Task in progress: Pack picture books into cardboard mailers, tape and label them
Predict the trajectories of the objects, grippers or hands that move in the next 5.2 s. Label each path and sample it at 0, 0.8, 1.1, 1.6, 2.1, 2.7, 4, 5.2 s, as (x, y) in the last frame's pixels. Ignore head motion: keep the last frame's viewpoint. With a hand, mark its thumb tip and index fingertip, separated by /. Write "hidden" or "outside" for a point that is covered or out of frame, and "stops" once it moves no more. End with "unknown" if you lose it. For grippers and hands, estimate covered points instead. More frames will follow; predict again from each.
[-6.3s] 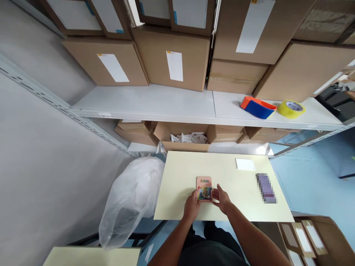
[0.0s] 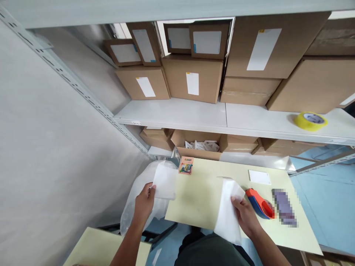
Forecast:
small pink picture book: (186, 166) (186, 166) (186, 166) (186, 166) (186, 166) (186, 166) (186, 165) (219, 200)
long white foam wrap sheet: (229, 211) (213, 184) (216, 191) (204, 205) (209, 199) (206, 201) (206, 194) (206, 194)
left hand: (153, 186)/(154, 185) (162, 197)/(165, 188) (166, 193)/(167, 185) (200, 190)/(200, 190) (196, 201)/(193, 209) (190, 203)/(188, 212) (187, 167)/(183, 164) (213, 213)/(213, 198)
right hand: (232, 197)/(229, 199) (212, 189)/(214, 189) (213, 193)/(214, 194) (212, 204)/(208, 205) (220, 187)/(221, 191) (230, 206)/(227, 194) (228, 221)/(225, 193) (239, 206)/(239, 201)

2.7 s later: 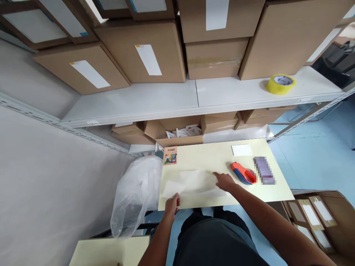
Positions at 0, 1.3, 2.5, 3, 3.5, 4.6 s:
small pink picture book: (170, 155) (169, 156) (208, 180) (211, 180) stops
left hand: (179, 191)/(180, 199) (170, 158)/(166, 156) (204, 193)/(201, 180) (205, 191)/(205, 178) (205, 190)/(205, 179) (211, 188)/(208, 177)
right hand: (217, 184)/(214, 174) (218, 196)/(213, 173) (226, 180)/(226, 176) (226, 187)/(223, 182) (226, 188)/(226, 180) unknown

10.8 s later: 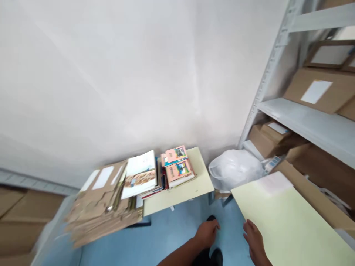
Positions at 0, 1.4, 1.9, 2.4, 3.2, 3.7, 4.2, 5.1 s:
brown cardboard mailer with white labels: (100, 188) (89, 198) (92, 197) (81, 202) (80, 194) (171, 194) (271, 230) (322, 232)
left hand: (215, 231)/(221, 230) (80, 217)/(81, 215) (79, 217)/(82, 217) (63, 224)/(66, 224) (57, 223)/(71, 210) (147, 206)/(154, 190) (234, 217)/(230, 199) (281, 215)/(280, 209)
right hand: (239, 221)/(241, 219) (108, 208)/(116, 200) (112, 206)/(121, 197) (106, 207)/(115, 199) (102, 212)/(118, 203) (189, 227)/(193, 219) outside outside

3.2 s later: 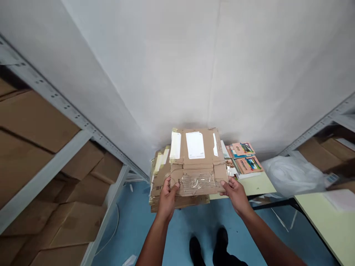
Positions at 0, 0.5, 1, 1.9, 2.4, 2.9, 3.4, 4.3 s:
brown cardboard mailer with white labels: (197, 162) (290, 179) outside outside outside outside outside outside
left hand: (179, 182)/(174, 174) (262, 185)/(249, 173) (352, 214)/(324, 198) outside outside outside outside outside
right hand: (222, 181)/(220, 178) (320, 212)/(306, 207) outside outside outside outside outside outside

